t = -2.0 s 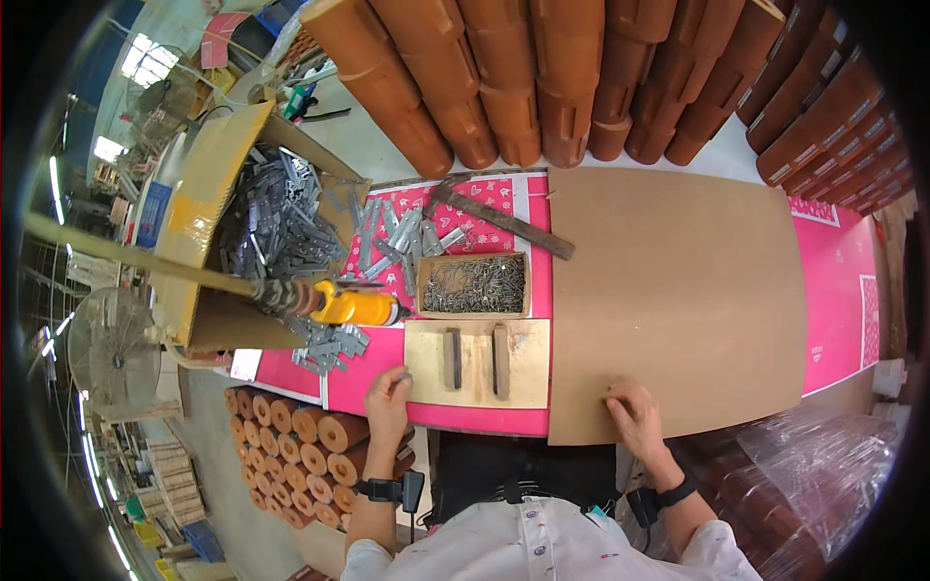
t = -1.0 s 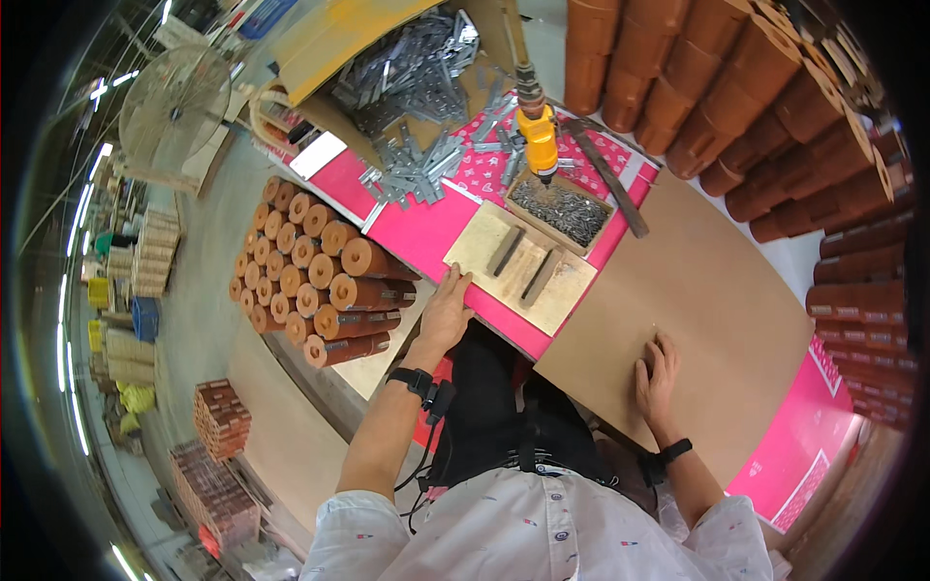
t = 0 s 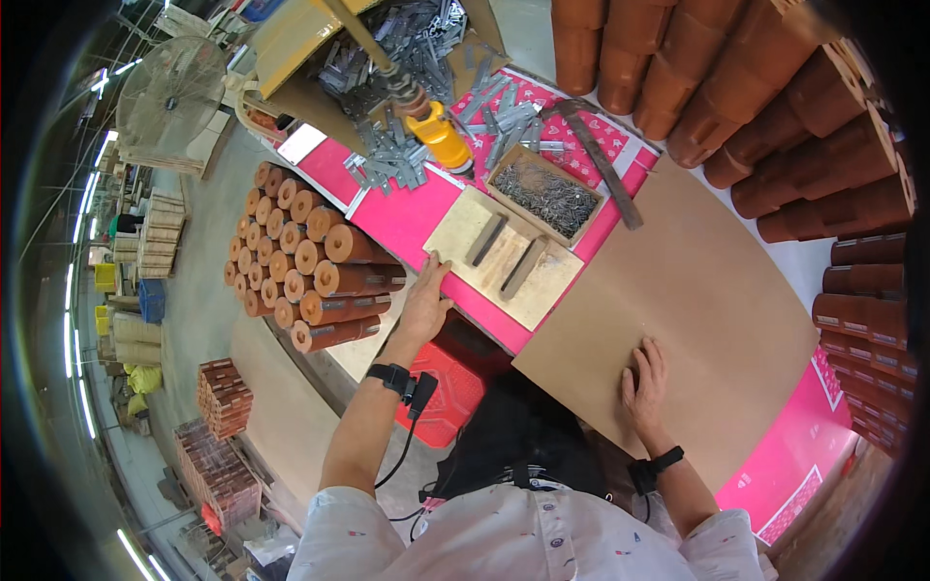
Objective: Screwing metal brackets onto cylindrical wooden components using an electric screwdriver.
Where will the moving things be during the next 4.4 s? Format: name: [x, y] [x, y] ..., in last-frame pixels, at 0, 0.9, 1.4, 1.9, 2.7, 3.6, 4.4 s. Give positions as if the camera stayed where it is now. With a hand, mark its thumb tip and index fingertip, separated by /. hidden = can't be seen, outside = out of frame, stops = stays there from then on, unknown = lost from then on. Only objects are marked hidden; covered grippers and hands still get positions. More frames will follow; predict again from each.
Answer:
left hand: [450, 303]/[447, 262] [431, 320]/[425, 323] [324, 404]/[328, 390] [256, 430]/[255, 420] [229, 342]/[232, 333] [221, 228]/[229, 220] [310, 135]/[319, 122]
right hand: [630, 370]/[637, 351] [633, 342]/[636, 329] [468, 314]/[466, 295] [401, 410]/[399, 390] [317, 410]/[320, 399] [253, 372]/[262, 364] [227, 389]/[234, 388]

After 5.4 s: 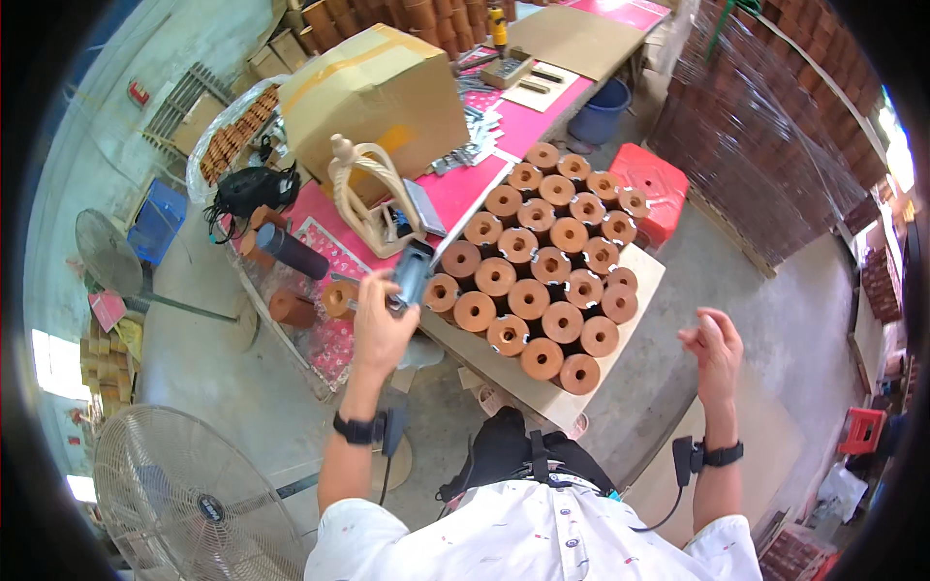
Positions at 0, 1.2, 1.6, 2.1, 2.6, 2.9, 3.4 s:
black plastic cover: [411, 276] [713, 435] [722, 505] [653, 432] [625, 432] [629, 450] [778, 435]
left hand: [407, 307]/[395, 291] [623, 447]/[647, 387] [626, 562]/[616, 458] [581, 452]/[580, 363] [567, 454]/[575, 373] [575, 454]/[590, 399] [711, 477]/[750, 352]
right hand: [709, 316]/[698, 310] [729, 422]/[708, 394] [679, 574]/[706, 471] [803, 565]/[864, 448] unknown

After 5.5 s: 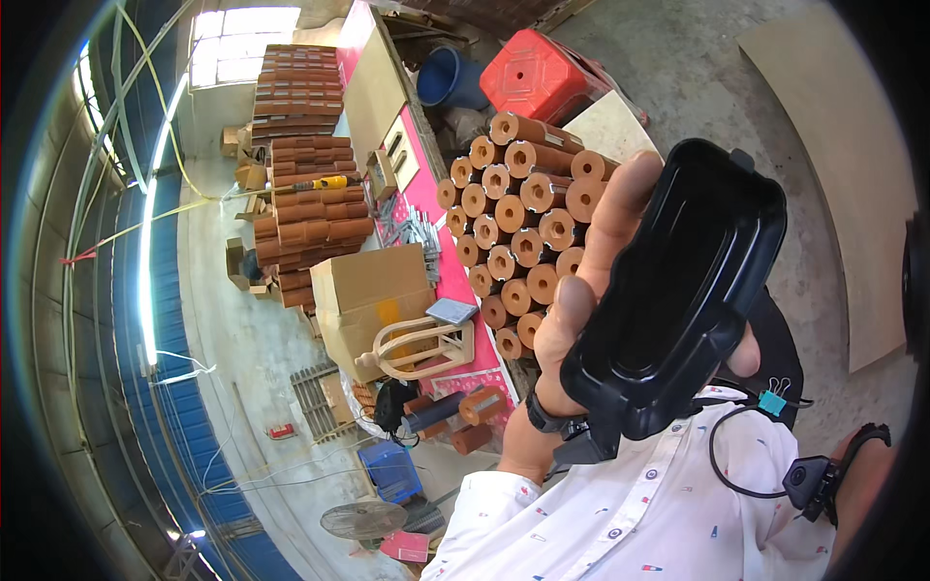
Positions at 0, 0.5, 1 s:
black plastic cover: [677, 288] [702, 278] [729, 356]
left hand: [567, 309]/[632, 152] [601, 364]/[667, 141] [616, 441]/[689, 157]
right hand: [742, 335]/[741, 177] [740, 388]/[753, 189] [746, 431]/[770, 206]

